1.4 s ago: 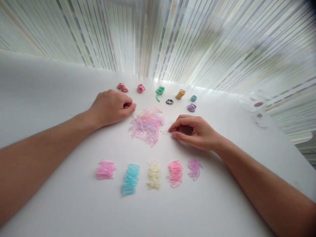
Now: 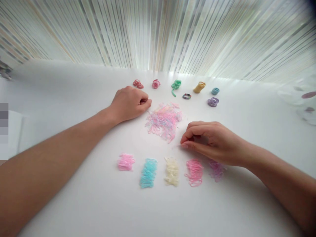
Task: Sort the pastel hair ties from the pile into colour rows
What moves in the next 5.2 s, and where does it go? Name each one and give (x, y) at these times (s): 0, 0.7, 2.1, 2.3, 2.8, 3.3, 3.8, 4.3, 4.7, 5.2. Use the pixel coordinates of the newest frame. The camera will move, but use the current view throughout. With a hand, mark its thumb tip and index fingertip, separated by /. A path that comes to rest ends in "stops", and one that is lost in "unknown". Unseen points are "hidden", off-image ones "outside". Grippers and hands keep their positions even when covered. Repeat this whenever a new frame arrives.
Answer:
pink hair tie: (176, 146) (176, 147) (171, 139) (170, 141) (182, 140) (187, 142) (192, 154) (196, 158) (198, 169) hidden
left hand: (147, 102)/(139, 109) (147, 101)/(139, 108) (147, 101)/(139, 108) (147, 101)/(139, 108) (147, 101)/(140, 108) (146, 101)/(138, 108) (147, 101)/(138, 107) (147, 100)/(140, 108) (147, 100)/(136, 105) (147, 100)/(135, 104)
right hand: (181, 144)/(185, 149) (183, 149)/(185, 149) (176, 137)/(174, 138) (176, 138)/(176, 141) (188, 140)/(192, 145) (192, 141)/(197, 147) (198, 150)/(206, 158) (201, 156)/(209, 163) (205, 164)/(208, 174) (206, 152)/(210, 158)

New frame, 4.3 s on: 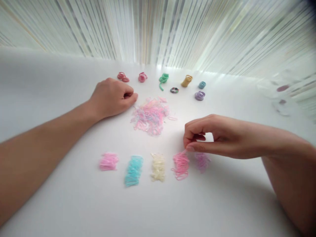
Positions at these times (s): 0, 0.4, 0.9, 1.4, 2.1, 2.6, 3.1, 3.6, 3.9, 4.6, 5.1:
pink hair tie: (182, 153) (184, 163) hidden hidden hidden hidden hidden hidden hidden hidden hidden
lilac hair tie: hidden hidden hidden hidden hidden (162, 132) (163, 132) (166, 126) (168, 123) (172, 129) (178, 125)
left hand: (134, 96)/(126, 104) (134, 95)/(121, 101) (134, 95)/(120, 99) (133, 96)/(123, 104) (134, 97)/(121, 102) (134, 97)/(121, 102) (134, 97)/(122, 104) (133, 97)/(121, 102) (133, 96)/(123, 103) stops
right hand: (186, 150)/(194, 156) (191, 158)/(193, 167) (191, 146)/(195, 152) (181, 119)/(183, 124) (167, 130)/(162, 130) (165, 130)/(162, 132) (166, 130)/(166, 134) (174, 126)/(173, 131) (177, 125)/(177, 129) (179, 128)/(179, 131) (180, 129)/(183, 130)

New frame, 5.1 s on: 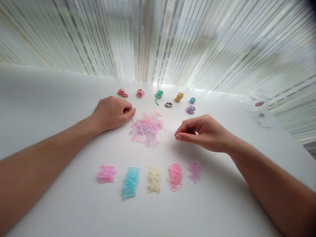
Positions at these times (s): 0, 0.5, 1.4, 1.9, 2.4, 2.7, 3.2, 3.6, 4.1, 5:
lilac hair tie: (172, 138) (182, 143) (197, 171) (197, 167) hidden hidden hidden hidden hidden hidden
right hand: (173, 141)/(177, 142) (187, 147)/(190, 147) (203, 173)/(201, 171) (201, 166)/(202, 167) (179, 141)/(182, 143) (168, 142)/(166, 141) (162, 141)/(160, 145) (163, 140)/(160, 141) (162, 142)/(159, 146) (166, 141)/(165, 145)

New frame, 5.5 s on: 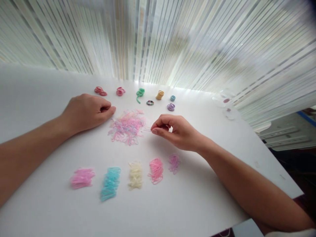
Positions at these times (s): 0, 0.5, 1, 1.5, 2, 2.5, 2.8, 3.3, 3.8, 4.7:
lilac hair tie: (147, 130) (172, 131) (180, 162) (179, 164) (177, 163) hidden hidden hidden hidden hidden
right hand: (152, 131)/(154, 134) (175, 133)/(177, 135) (185, 160)/(187, 164) (184, 163)/(186, 169) (182, 161)/(183, 166) (186, 148)/(186, 153) (187, 134)/(186, 136) (173, 119)/(173, 121) (156, 118)/(156, 119) (147, 123)/(147, 125)

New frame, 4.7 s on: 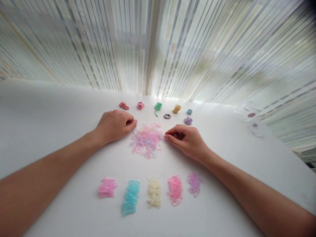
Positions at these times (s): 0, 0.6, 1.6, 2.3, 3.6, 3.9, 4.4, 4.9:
lilac hair tie: (162, 137) (167, 139) (191, 169) (194, 177) hidden hidden hidden hidden
right hand: (165, 136)/(165, 138) (172, 139)/(173, 143) (195, 165)/(199, 169) (200, 173)/(204, 177) (171, 146)/(169, 143) (172, 141)/(169, 139) stops

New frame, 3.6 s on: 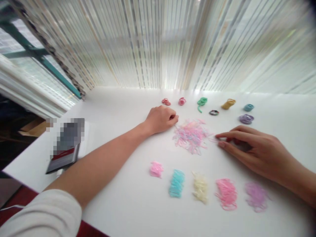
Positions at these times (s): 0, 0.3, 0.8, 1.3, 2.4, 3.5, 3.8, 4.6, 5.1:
light pink hair tie: (212, 140) (212, 140) (212, 140) (212, 140) (210, 139) (211, 146) (210, 147) stops
right hand: (218, 143)/(213, 140) (219, 138)/(213, 136) (219, 139)/(213, 137) (219, 139)/(214, 138) (217, 139)/(214, 141) (219, 144)/(220, 149) (218, 145)/(218, 150) (222, 135)/(215, 132) (218, 139)/(208, 133)

